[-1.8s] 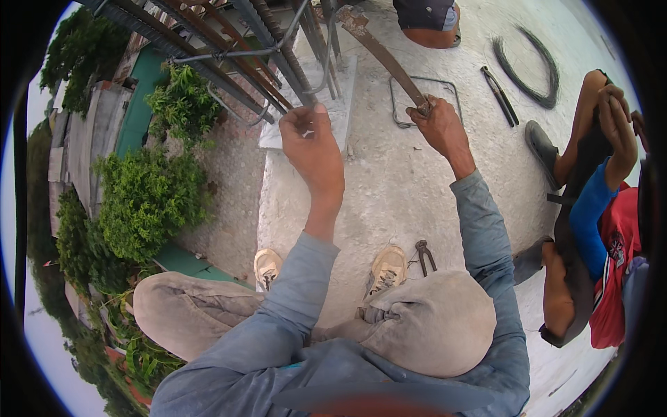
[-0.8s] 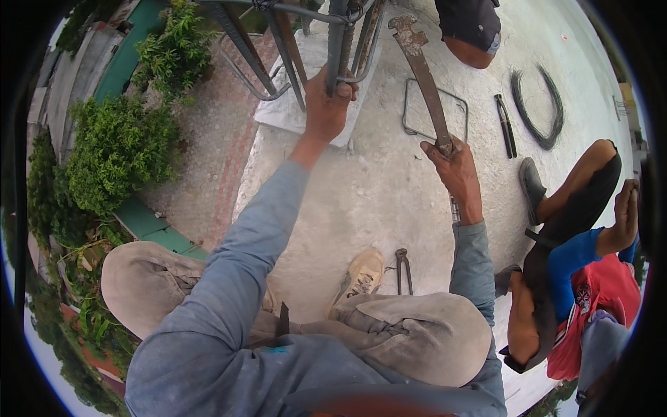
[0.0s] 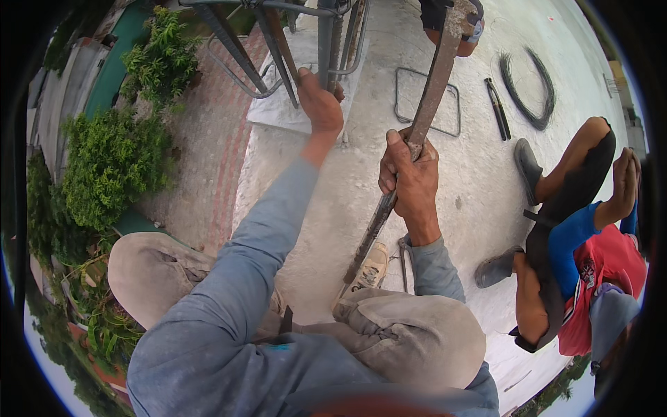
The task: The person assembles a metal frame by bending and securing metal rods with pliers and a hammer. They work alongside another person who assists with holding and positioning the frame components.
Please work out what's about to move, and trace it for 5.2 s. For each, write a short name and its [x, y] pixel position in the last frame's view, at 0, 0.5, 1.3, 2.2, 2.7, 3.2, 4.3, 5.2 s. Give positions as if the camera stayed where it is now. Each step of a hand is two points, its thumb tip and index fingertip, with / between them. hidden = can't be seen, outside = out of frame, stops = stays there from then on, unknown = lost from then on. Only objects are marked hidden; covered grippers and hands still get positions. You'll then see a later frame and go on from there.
rusty rebar bending bar with chrome handle: [419, 129] [370, 128] [348, 139] [404, 133] [354, 150] [400, 143] [437, 74] [443, 70]
left hand: [300, 67]/[331, 86] [300, 68]/[332, 90] [299, 71]/[330, 90] [298, 68]/[329, 85] [302, 63]/[326, 85] [298, 69]/[323, 86] [377, 68]/[359, 48] [392, 66]/[361, 51]
right hand: [394, 134]/[398, 148] [343, 139]/[349, 148] [332, 153]/[340, 159] [376, 148]/[380, 149] [336, 159]/[332, 170] [366, 146]/[371, 158] [438, 98]/[445, 93] [448, 95]/[459, 90]

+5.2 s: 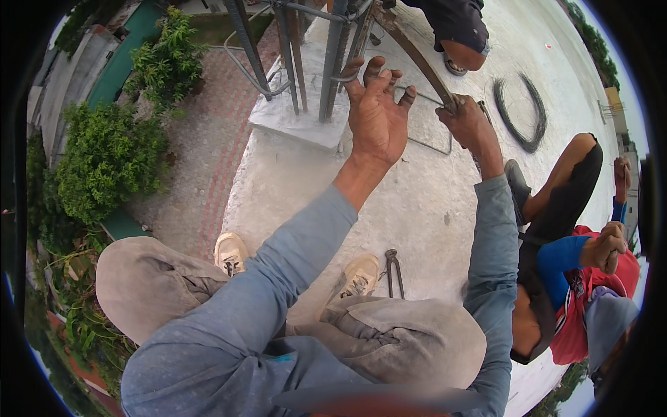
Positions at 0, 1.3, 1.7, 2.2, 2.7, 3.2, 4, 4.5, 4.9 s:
rusty rebar bending bar with chrome handle: [438, 88] [440, 91] [444, 92] [442, 108] [431, 104] [429, 95] [435, 123] [437, 112] [428, 118]
left hand: [389, 76]/[363, 61] [310, 104]/[310, 94] [307, 69]/[342, 89] [309, 74]/[340, 94] [304, 73]/[336, 98] [301, 72]/[331, 90] [304, 73]/[340, 91] [306, 72]/[343, 86] [308, 71]/[334, 91]
right hand: [440, 112]/[452, 108] [458, 144]/[470, 162] [460, 148]/[473, 164] [447, 161]/[462, 180] [438, 165]/[455, 186] [439, 154]/[455, 175] [451, 184]/[462, 196] [459, 163]/[472, 172] [448, 184]/[459, 198]

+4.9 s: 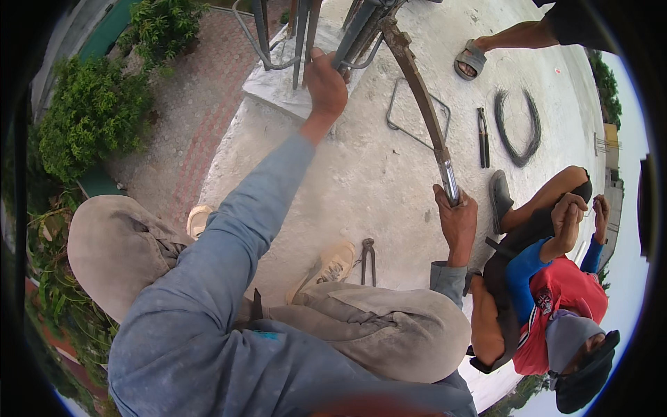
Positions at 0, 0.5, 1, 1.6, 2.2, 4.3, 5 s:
rusty rebar bending bar with chrome handle: [429, 117] [425, 119] [426, 123] [415, 134] [426, 130] [453, 120] [457, 105]
right hand: [438, 186]/[446, 201] [427, 188]/[434, 206] [424, 188]/[431, 206] [412, 199]/[419, 216] [438, 191]/[445, 202] [474, 175]/[482, 177] [451, 166]/[456, 177]

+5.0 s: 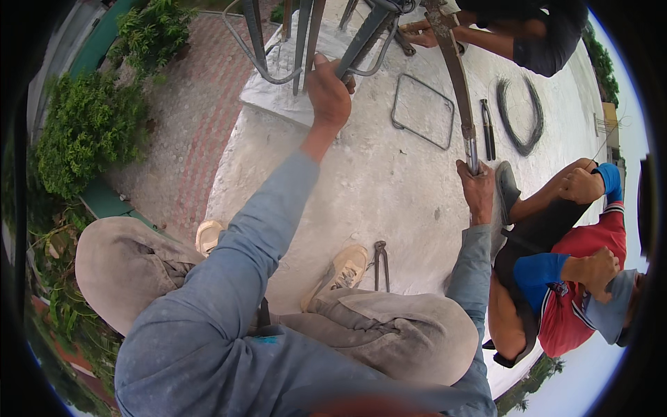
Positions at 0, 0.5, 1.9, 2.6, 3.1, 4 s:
rusty rebar bending bar with chrome handle: [463, 100] [466, 93] [441, 110] [452, 106] [442, 115] [426, 123]
right hand: [460, 163]/[465, 174] [480, 148]/[487, 153] [441, 177]/[446, 187] [461, 168]/[469, 176] [457, 172]/[463, 179] [425, 194]/[429, 207]

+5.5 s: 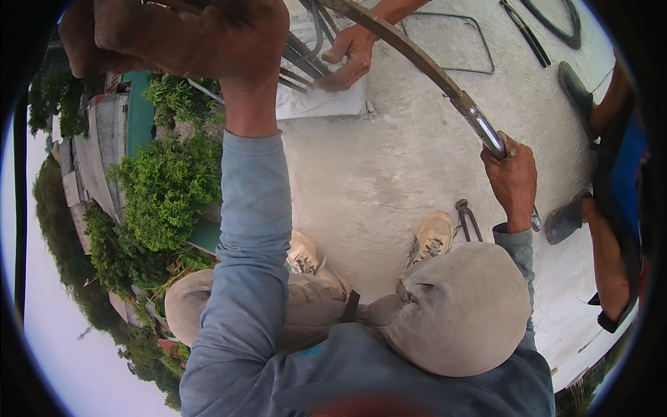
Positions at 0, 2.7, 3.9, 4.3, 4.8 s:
rusty rebar bending bar with chrome handle: [432, 71] [460, 91] [449, 80] [485, 175] [483, 185]
right hand: [488, 152]/[492, 148] [515, 160]/[522, 151] [489, 136]/[492, 133] [520, 141]/[515, 139] [521, 46]/[530, 40]

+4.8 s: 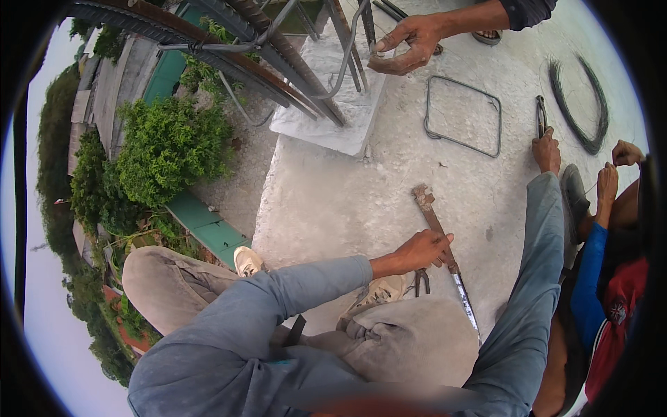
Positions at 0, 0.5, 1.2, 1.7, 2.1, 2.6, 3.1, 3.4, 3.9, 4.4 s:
rusty rebar bending bar with chrome handle: [448, 255] [442, 251] [442, 251] [442, 251] [442, 251] [442, 251] [476, 244] [480, 169] [475, 163] [483, 111]
pincers with black handle grips: [542, 122] [386, 165] [323, 162] [328, 157] [363, 154] [377, 168] stops
left hand: [451, 235]/[444, 253] [423, 156]/[430, 152] [375, 121]/[406, 137] [401, 123]/[404, 134] [416, 125]/[413, 137] [407, 126]/[401, 134] [409, 123]/[400, 133] [404, 122]/[396, 133] [406, 122]/[403, 136] [405, 119]/[404, 132]
right hand: [537, 137]/[548, 134] [418, 209]/[427, 187] [389, 201]/[403, 163] [385, 224]/[394, 212] [429, 224]/[432, 206] [463, 245]/[456, 213] [469, 247]/[471, 253] [477, 183]/[479, 208] [466, 195]/[475, 170] [482, 129]/[490, 104]

